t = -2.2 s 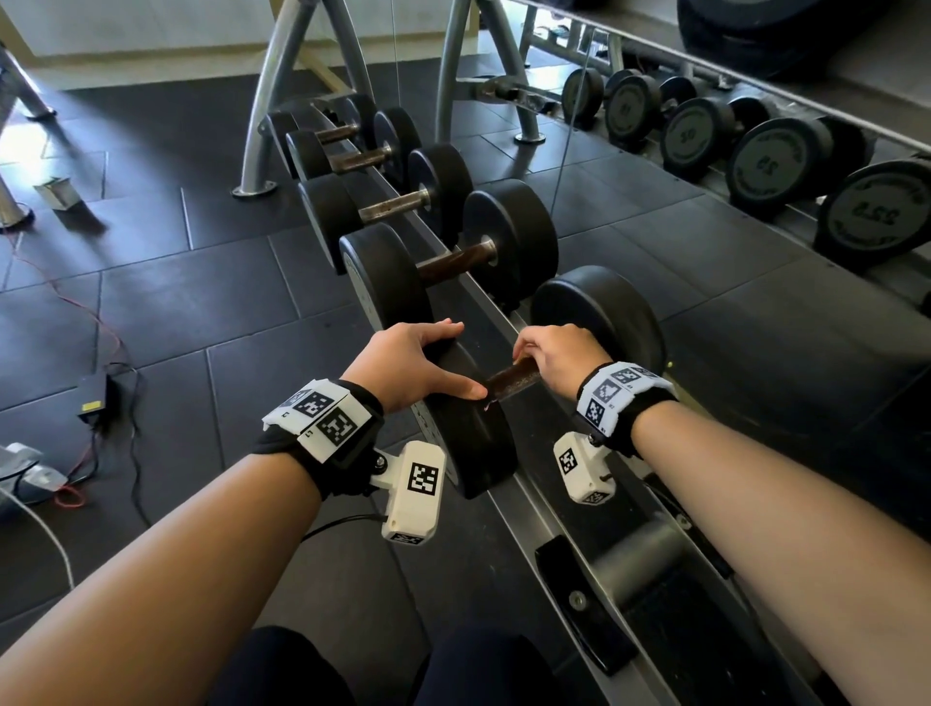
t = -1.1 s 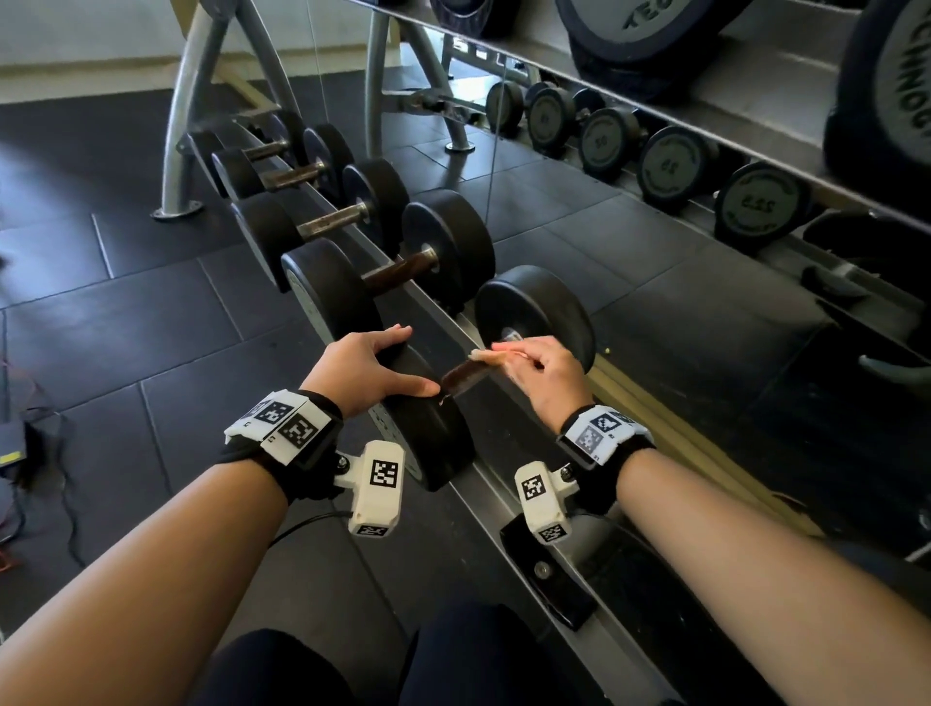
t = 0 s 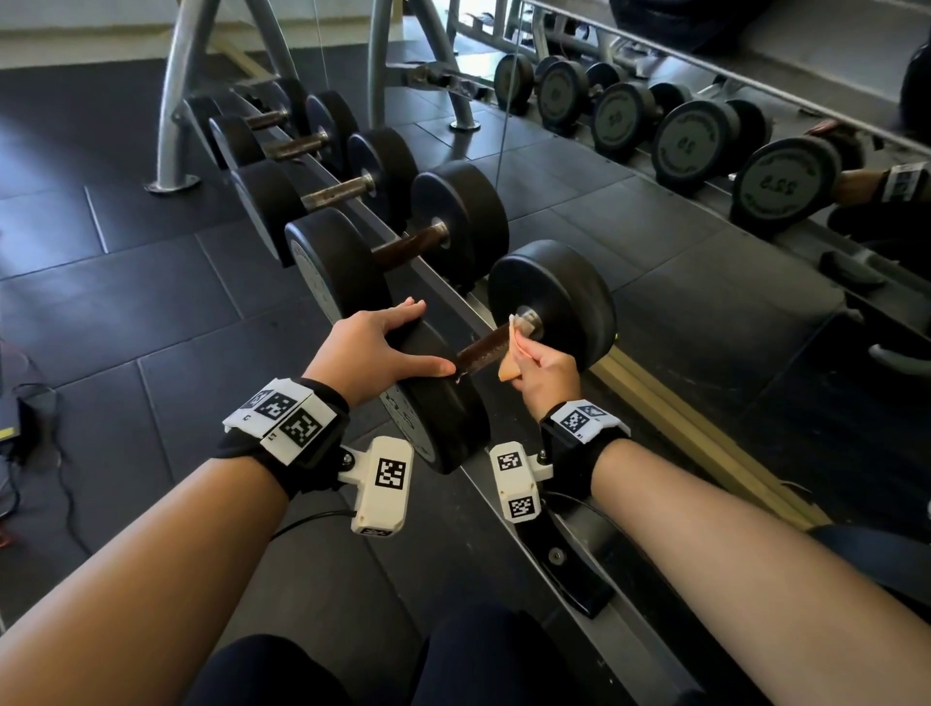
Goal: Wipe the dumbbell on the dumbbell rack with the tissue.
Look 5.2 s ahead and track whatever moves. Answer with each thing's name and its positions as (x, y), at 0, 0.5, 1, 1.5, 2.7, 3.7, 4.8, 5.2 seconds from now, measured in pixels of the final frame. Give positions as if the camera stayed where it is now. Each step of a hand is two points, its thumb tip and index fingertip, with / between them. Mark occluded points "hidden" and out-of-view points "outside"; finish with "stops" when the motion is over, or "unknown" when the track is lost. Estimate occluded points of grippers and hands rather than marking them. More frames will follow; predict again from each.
pale orange-stained tissue: (509, 358) (530, 348) (513, 354) (469, 355) (461, 338) (498, 327) (422, 238) (420, 238)
left hand: (447, 367)/(422, 297) (447, 366)/(422, 297) (446, 366)/(421, 297) (448, 365)/(422, 296) (446, 365)/(420, 297) (446, 366)/(423, 298) (347, 245)/(340, 209) (349, 242)/(341, 201)
right hand: (511, 352)/(508, 334) (527, 327)/(520, 332) (515, 340)/(506, 330) (471, 360)/(455, 364) (484, 366)/(455, 337) (515, 351)/(491, 318) (425, 212)/(425, 222) (425, 206)/(419, 224)

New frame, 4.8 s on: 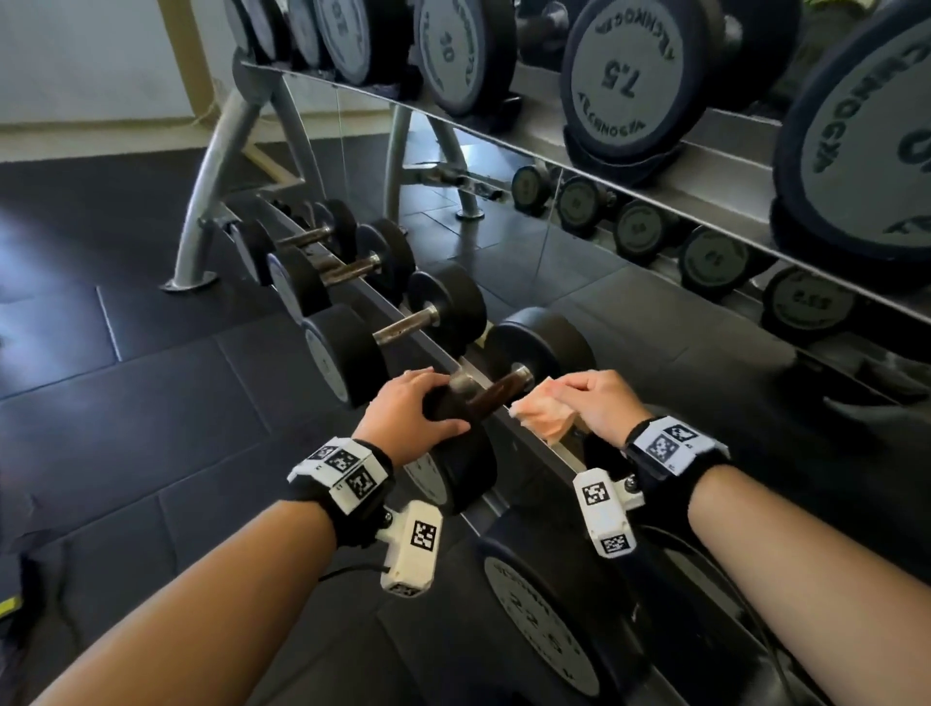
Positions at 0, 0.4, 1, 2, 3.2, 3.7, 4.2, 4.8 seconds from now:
pale orange-stained tissue: (541, 413) (523, 399) (496, 374) hidden (493, 394) (503, 407) (531, 406) (512, 412)
right hand: (545, 386)/(542, 396) (527, 367)/(521, 384) (489, 363)/(499, 365) (477, 397)/(462, 402) (509, 397)/(488, 397) (516, 408)/(496, 409) (533, 381)/(529, 390) (506, 382)/(507, 383)

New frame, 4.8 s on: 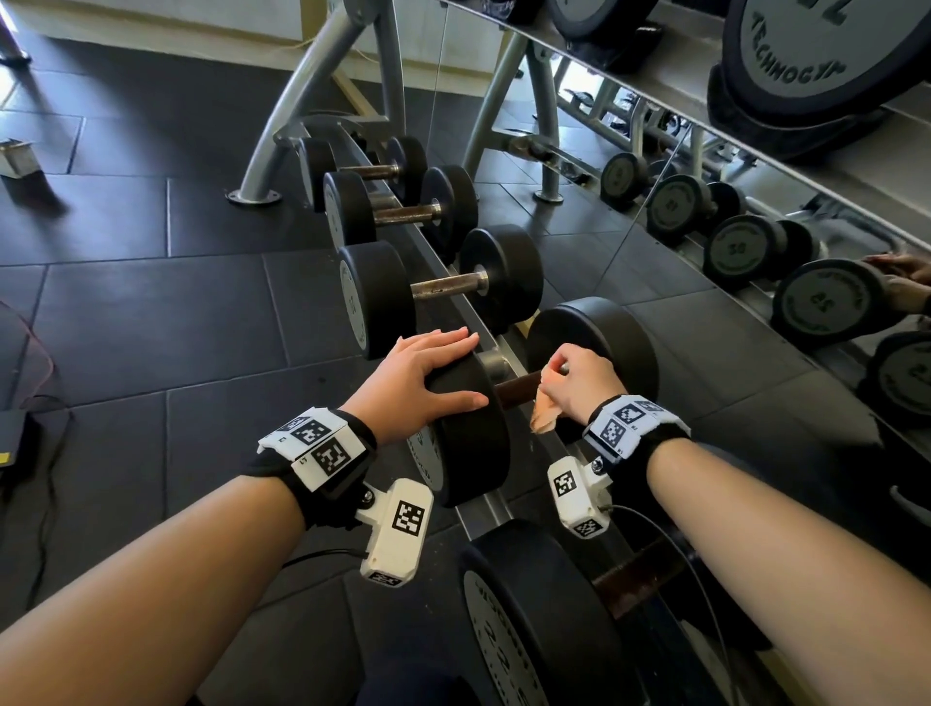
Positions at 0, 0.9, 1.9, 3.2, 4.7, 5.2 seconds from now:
pale orange-stained tissue: (544, 410) (525, 419) (514, 417) (505, 392) (516, 379) (515, 380)
right hand: (545, 374)/(547, 376) (510, 394)/(514, 395) (491, 394)/(499, 398) (511, 393)/(484, 392) (526, 375)/(506, 378) (521, 378)/(508, 380)

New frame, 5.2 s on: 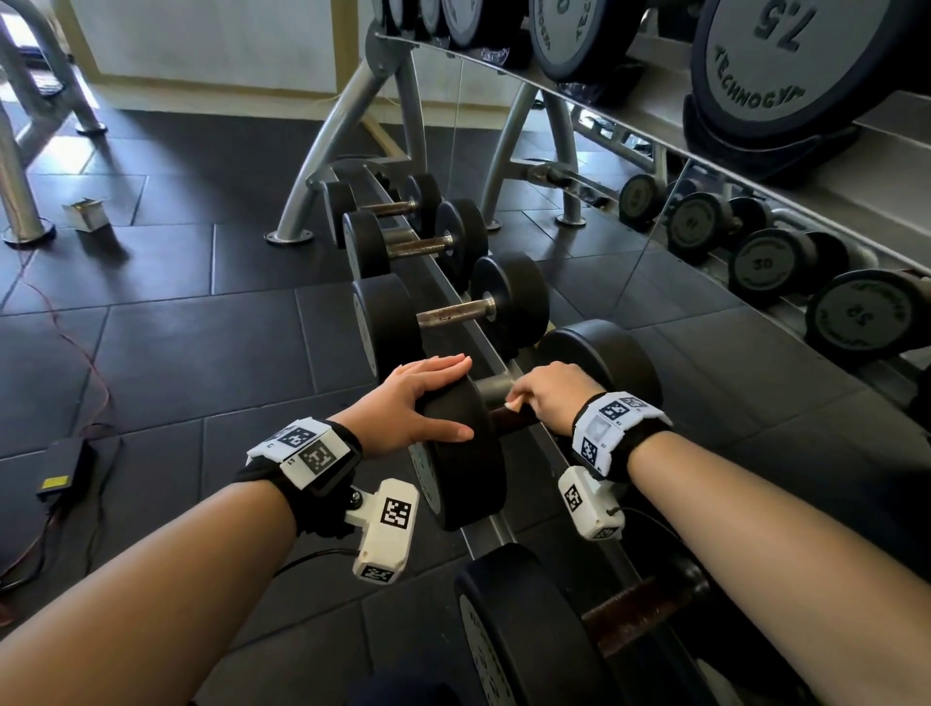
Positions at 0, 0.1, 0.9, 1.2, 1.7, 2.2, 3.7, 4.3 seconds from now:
pale orange-stained tissue: (515, 403) (497, 412) (512, 405) (524, 392) (474, 289) (455, 277) (436, 268) (455, 253)
left hand: (467, 435)/(468, 360) (466, 435)/(469, 360) (462, 435)/(466, 360) (455, 428)/(467, 362) (381, 282)/(393, 261) (416, 264)/(421, 244) (407, 235)/(409, 231) (444, 259)/(436, 253)
right hand: (521, 402)/(509, 403) (509, 405)/(487, 409) (525, 402)/(506, 403) (528, 391)/(511, 391) (476, 279)/(475, 281) (449, 263)/(459, 268) (460, 258)/(469, 255) (459, 230)/(469, 233)

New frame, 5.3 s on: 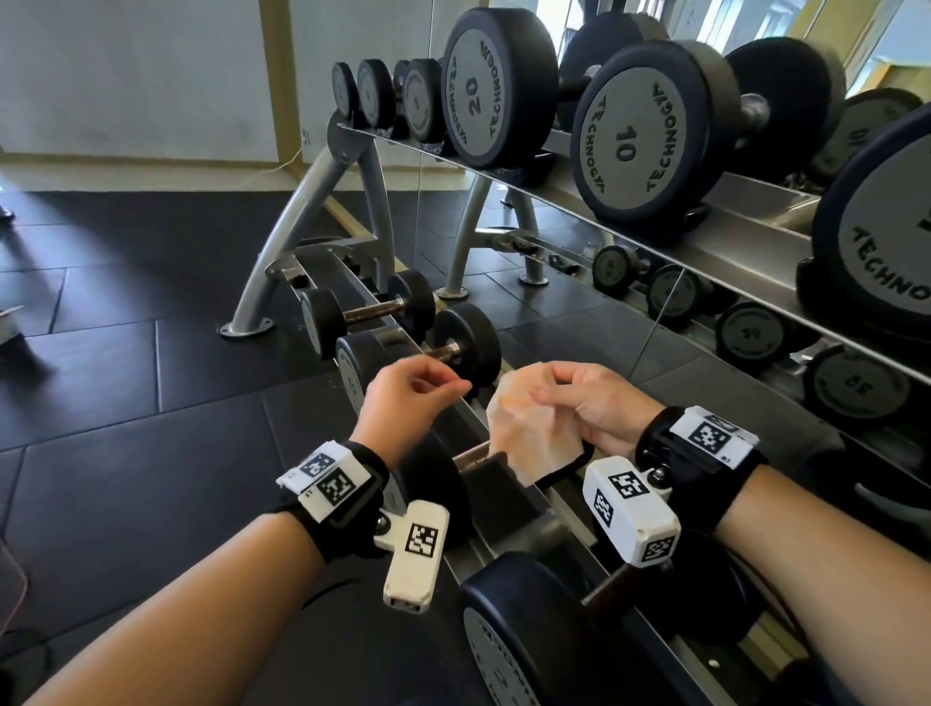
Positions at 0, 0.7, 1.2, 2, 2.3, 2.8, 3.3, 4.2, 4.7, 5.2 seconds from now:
pale orange-stained tissue: (532, 426) (495, 447) (509, 429) (508, 433) (504, 412) (479, 432) (482, 441) (487, 442) (526, 452) (519, 458)
left hand: (465, 385)/(460, 381) (497, 408)/(492, 422) (480, 391)/(476, 392) (460, 435)/(446, 404) (434, 463)/(425, 418) stops
right hand: (527, 392)/(516, 383) (521, 409)/(514, 362) (514, 415)/(508, 415) (508, 419)/(508, 417) (499, 395)/(508, 394) (477, 435)/(467, 432) (499, 444)/(473, 448) (500, 450)/(479, 453) (534, 440)/(517, 447) (520, 463)/(508, 468)

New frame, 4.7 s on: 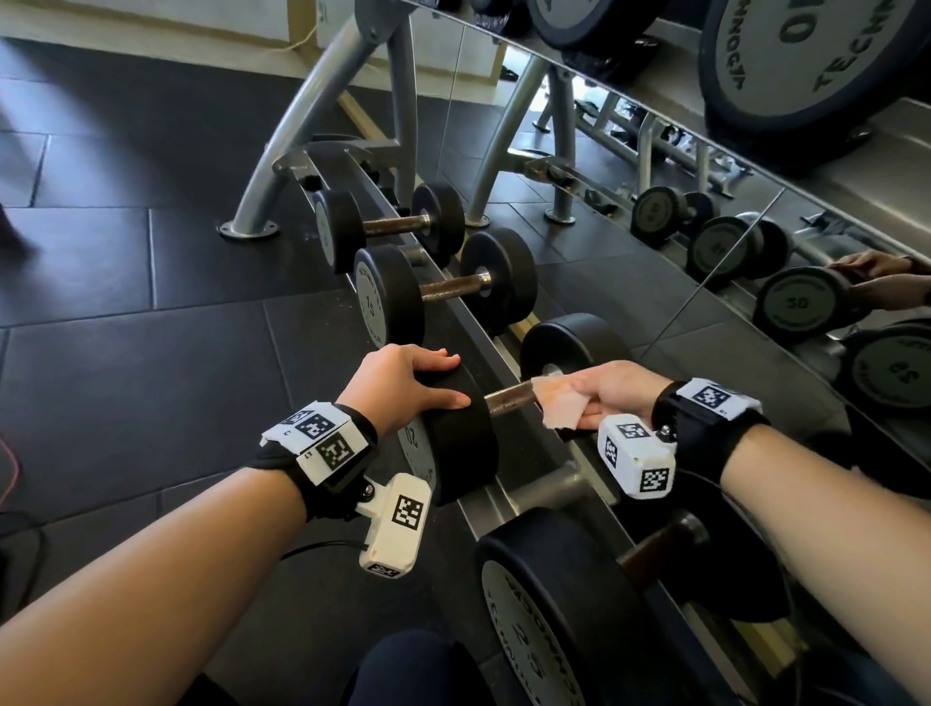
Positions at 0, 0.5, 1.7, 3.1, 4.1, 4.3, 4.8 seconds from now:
pale orange-stained tissue: (560, 402) (555, 409) (560, 398) (543, 348) (494, 387) (498, 372) (475, 290)
left hand: (464, 403)/(456, 356) (463, 402)/(457, 356) (462, 400)/(456, 357) (461, 399)/(456, 356) (461, 403)/(458, 358) (457, 395)/(459, 361) (403, 275)/(406, 246)
right hand: (572, 391)/(550, 396) (555, 414)/(541, 417) (565, 395)/(549, 397) (537, 331)/(518, 320) (503, 378)/(486, 389) (506, 356)/(486, 362) (488, 273)/(477, 277)

